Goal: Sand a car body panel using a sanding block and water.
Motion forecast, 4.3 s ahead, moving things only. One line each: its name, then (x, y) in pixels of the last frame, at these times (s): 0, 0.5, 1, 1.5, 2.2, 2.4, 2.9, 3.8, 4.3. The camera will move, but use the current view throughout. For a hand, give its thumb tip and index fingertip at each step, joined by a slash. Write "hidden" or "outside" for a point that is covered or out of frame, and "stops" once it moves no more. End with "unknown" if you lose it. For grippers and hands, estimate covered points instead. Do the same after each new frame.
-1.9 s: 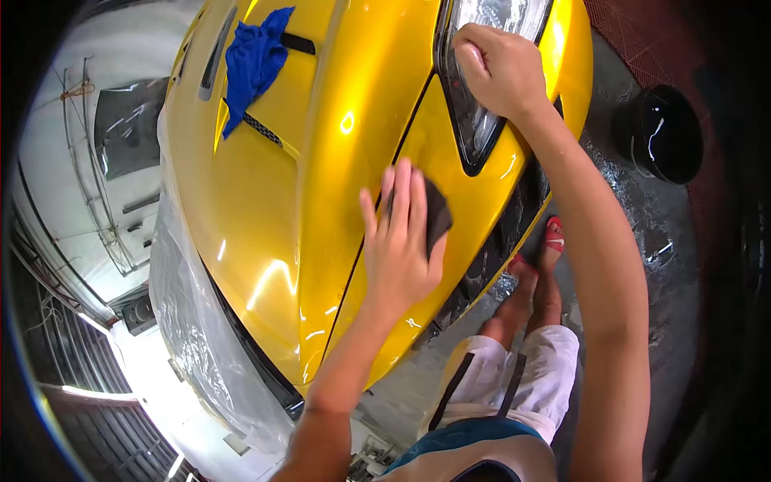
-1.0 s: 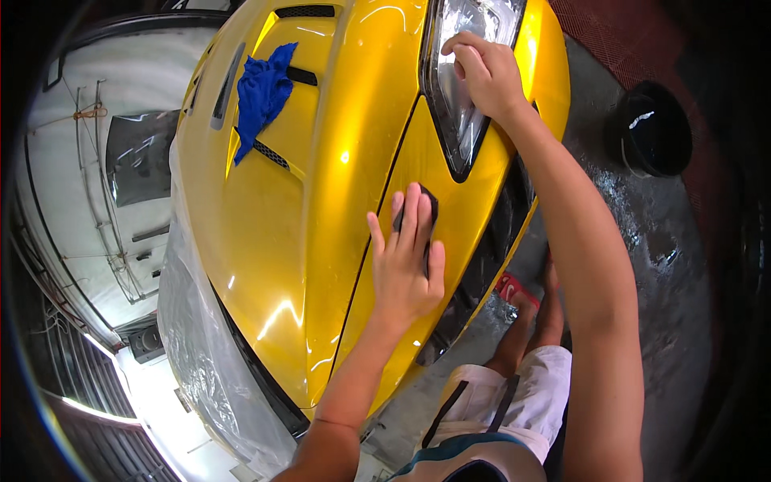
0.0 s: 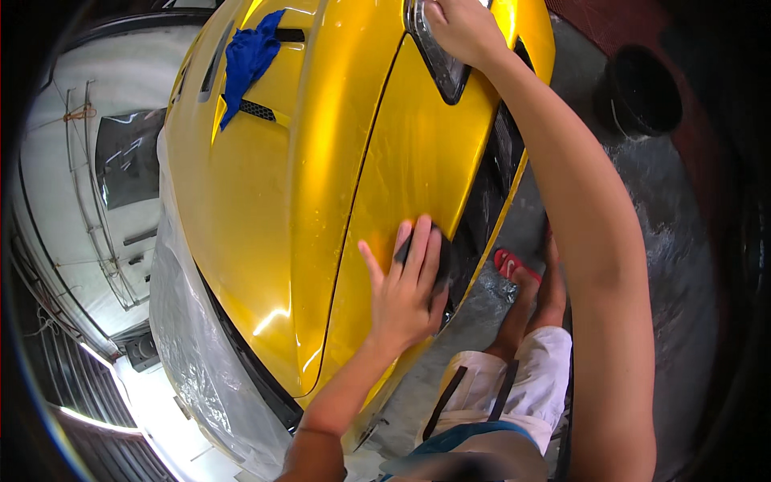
dark gray sandpaper block: (424, 257) (422, 212) (415, 202) (391, 207) (374, 315) (371, 322) (370, 281) (370, 294) (382, 341)
left hand: (440, 251)/(440, 200) (437, 244)/(427, 187) (426, 235)/(394, 188) (414, 236)/(378, 202) (387, 329)/(360, 298) (388, 324)/(361, 292) (386, 296)/(353, 260) (386, 293)/(365, 253) (392, 338)/(386, 302)
right hand: (434, 3)/outside (430, 5)/(433, 1) (436, 26)/(442, 18) (423, 108)/(448, 73) (419, 95)/(445, 54) (433, 88)/(462, 48) (424, 92)/(452, 48) (420, 101)/(457, 58) (428, 92)/(465, 53)

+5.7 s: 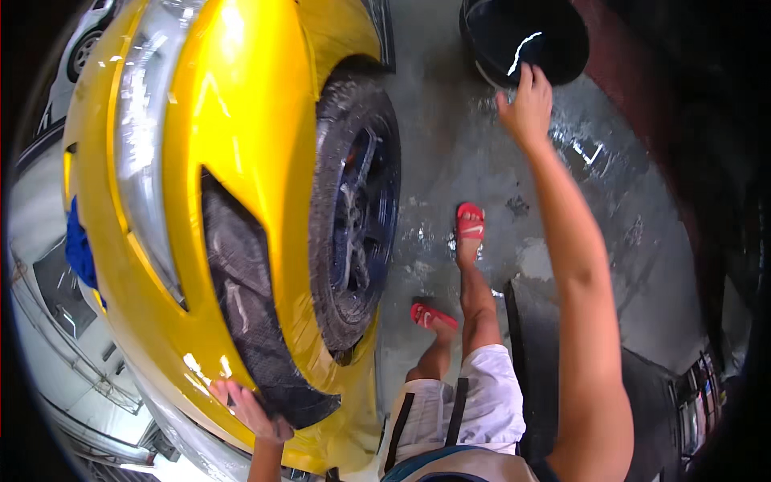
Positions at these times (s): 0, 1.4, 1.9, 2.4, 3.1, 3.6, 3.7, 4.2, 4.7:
dark gray sandpaper block: (259, 407) (261, 419) (258, 393) (248, 381) (235, 366) (259, 400) (222, 357) (245, 390) (261, 404)
left hand: (279, 411)/(244, 385) (278, 416)/(244, 397) (286, 398)/(248, 370) (308, 392)/(265, 381) (255, 369)/(214, 354) (271, 400)/(235, 388) (240, 359)/(198, 343) (264, 391)/(226, 377) (280, 405)/(248, 389)
right hand: (502, 90)/(525, 62) (490, 204)/(495, 214) (499, 204)/(499, 217) (250, 417)/(252, 408) (185, 235)/(182, 192) (188, 233)/(186, 190) (181, 243)/(177, 203) (190, 245)/(185, 207) (187, 256)/(168, 239)

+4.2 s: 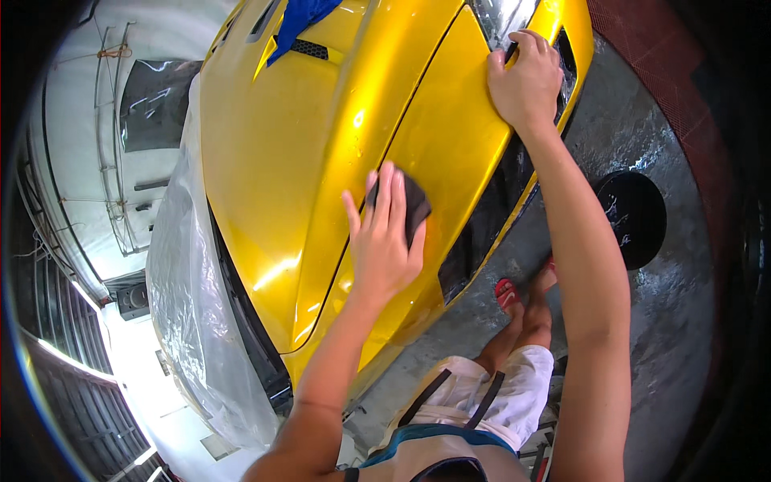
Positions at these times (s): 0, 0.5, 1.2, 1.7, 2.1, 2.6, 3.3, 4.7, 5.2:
dark gray sandpaper block: (402, 205) (417, 225) (420, 261) (461, 172) (402, 262) (401, 253) (467, 311) (507, 238) (625, 117)
left hand: (422, 219)/(400, 175) (431, 243)/(429, 192) (430, 274)/(438, 227) (476, 193)/(491, 144) (413, 278)/(412, 234) (417, 265)/(417, 223) (456, 323)/(463, 303) (423, 258)/(399, 228) (535, 57)/(491, 35)
right hand: (500, 49)/(516, 32) (511, 47)/(508, 29) (552, 49)/(541, 42) (554, 50)/(542, 46) (557, 49)/(546, 48) (544, 42)/(542, 44) (492, 355)/(464, 291) (519, 237)/(489, 231) (630, 109)/(599, 108)

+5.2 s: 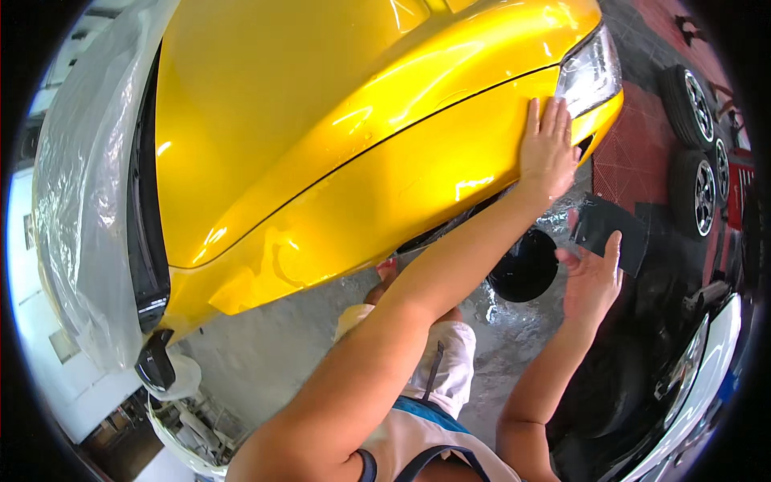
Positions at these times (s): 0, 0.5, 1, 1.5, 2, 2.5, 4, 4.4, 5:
dark gray sandpaper block: (610, 234) (383, 247) (379, 245) (514, 152) (508, 159) (416, 197) (478, 170) (526, 153) (472, 174)
left hand: (579, 148)/(566, 110) (298, 252)/(275, 225) (277, 243)/(260, 217) (278, 237)/(265, 214) outside unknown
right hand: (618, 235)/(597, 214) (401, 257)/(393, 218) (382, 256)/(401, 218) (490, 159)/(535, 139) (482, 161)/(529, 153) (401, 216)/(447, 186) (460, 181)/(507, 166) (505, 159)/(545, 152) (458, 188)/(505, 166)

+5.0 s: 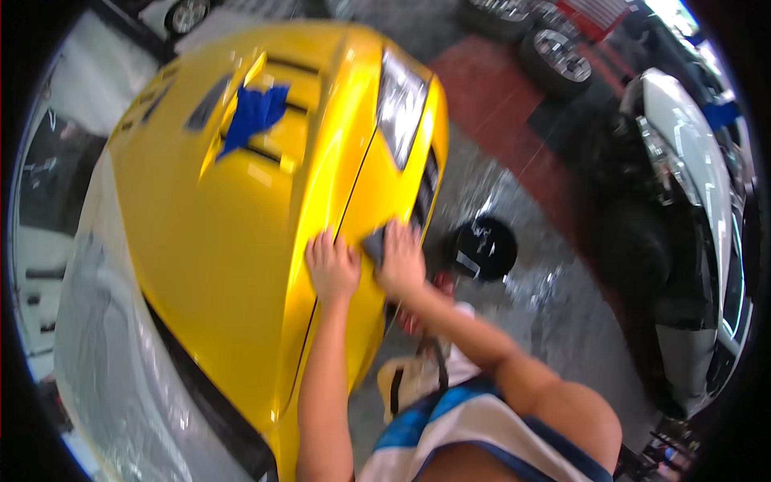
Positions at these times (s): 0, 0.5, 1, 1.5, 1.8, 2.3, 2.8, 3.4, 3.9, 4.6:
dark gray sandpaper block: (382, 246) (397, 212) (415, 179) (384, 240) (380, 251) (373, 297) (375, 339) (389, 289) (393, 319) (372, 326)
left hand: (349, 248)/(340, 236) (344, 257)/(336, 245) (348, 252)/(339, 239) (340, 257)/(331, 246) (344, 266)/(335, 254) (339, 265)/(334, 257) (325, 441)/(323, 451) (307, 426)/(312, 436) (305, 428)/(312, 437) (311, 433)/(318, 444)
right hand: (383, 261)/(394, 223) (389, 223)/(406, 194) (403, 183)/(420, 162) (378, 253)/(390, 221) (382, 262)/(387, 227) (390, 304)/(368, 277) (382, 332)/(355, 347) (392, 287)/(367, 303) (390, 311)/(368, 326) (375, 316)/(349, 334)

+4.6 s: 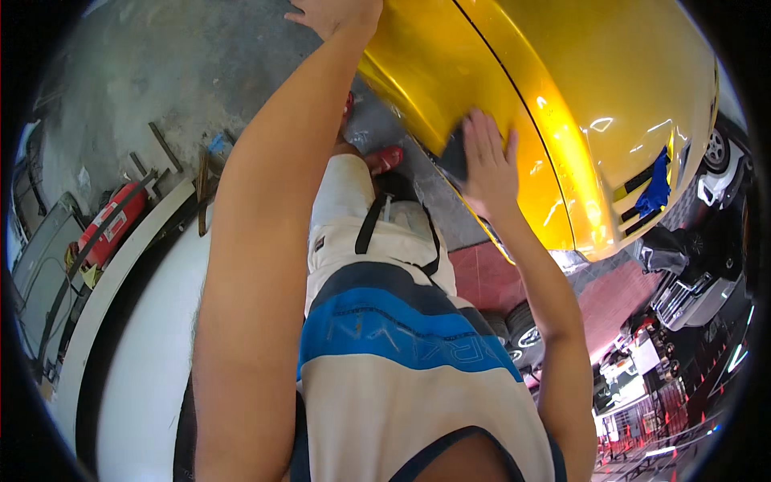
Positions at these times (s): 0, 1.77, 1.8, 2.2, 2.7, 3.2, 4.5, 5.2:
dark gray sandpaper block: (461, 154) (497, 146) (503, 161) (487, 146) (446, 68) (470, 103) (519, 150) (431, 65)
right hand: (469, 164)/(470, 124) (496, 163)/(515, 122) (497, 170)/(516, 129) (480, 153)/(496, 108) (455, 100)/(467, 42) (461, 113)/(472, 60) (506, 159)/(522, 114) (448, 89)/(437, 31)

